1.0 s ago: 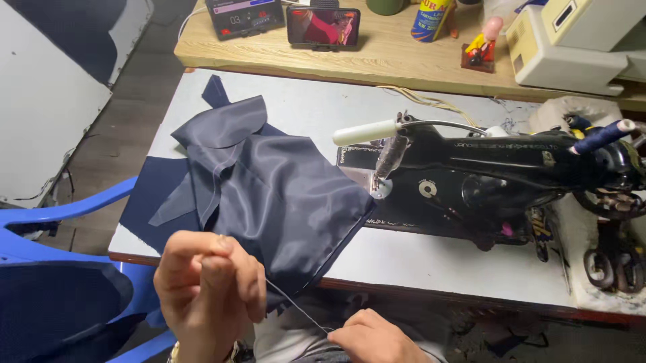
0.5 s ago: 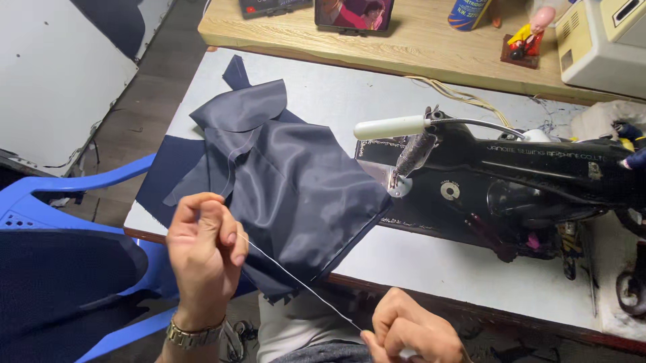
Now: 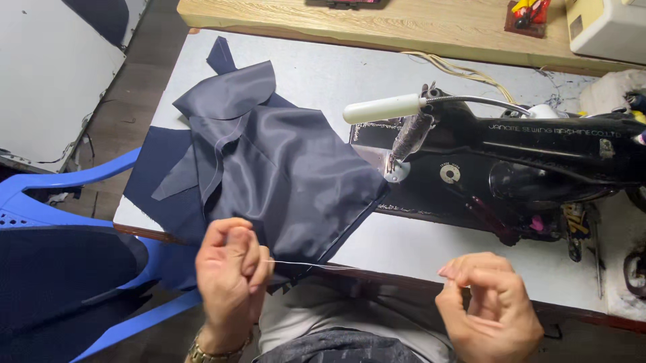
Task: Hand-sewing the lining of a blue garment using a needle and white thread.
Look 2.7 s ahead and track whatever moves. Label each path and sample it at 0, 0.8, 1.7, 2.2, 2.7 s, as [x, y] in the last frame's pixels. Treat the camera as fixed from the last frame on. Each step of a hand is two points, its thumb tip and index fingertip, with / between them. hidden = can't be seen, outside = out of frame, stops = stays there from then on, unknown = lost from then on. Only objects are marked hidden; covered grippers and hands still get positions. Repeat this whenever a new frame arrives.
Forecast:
needle with white thread: [333, 266] [388, 276] [379, 274] [336, 257] [540, 339]
left hand: [252, 229]/[258, 230] [382, 275]/[387, 279] [367, 276]/[368, 282] [314, 256]/[319, 217] [511, 325]/[522, 329]
right hand: [445, 278]/[458, 288] [393, 285]/[410, 271] [400, 278]/[398, 278] [448, 258]/[445, 258] [481, 357]/[510, 297]

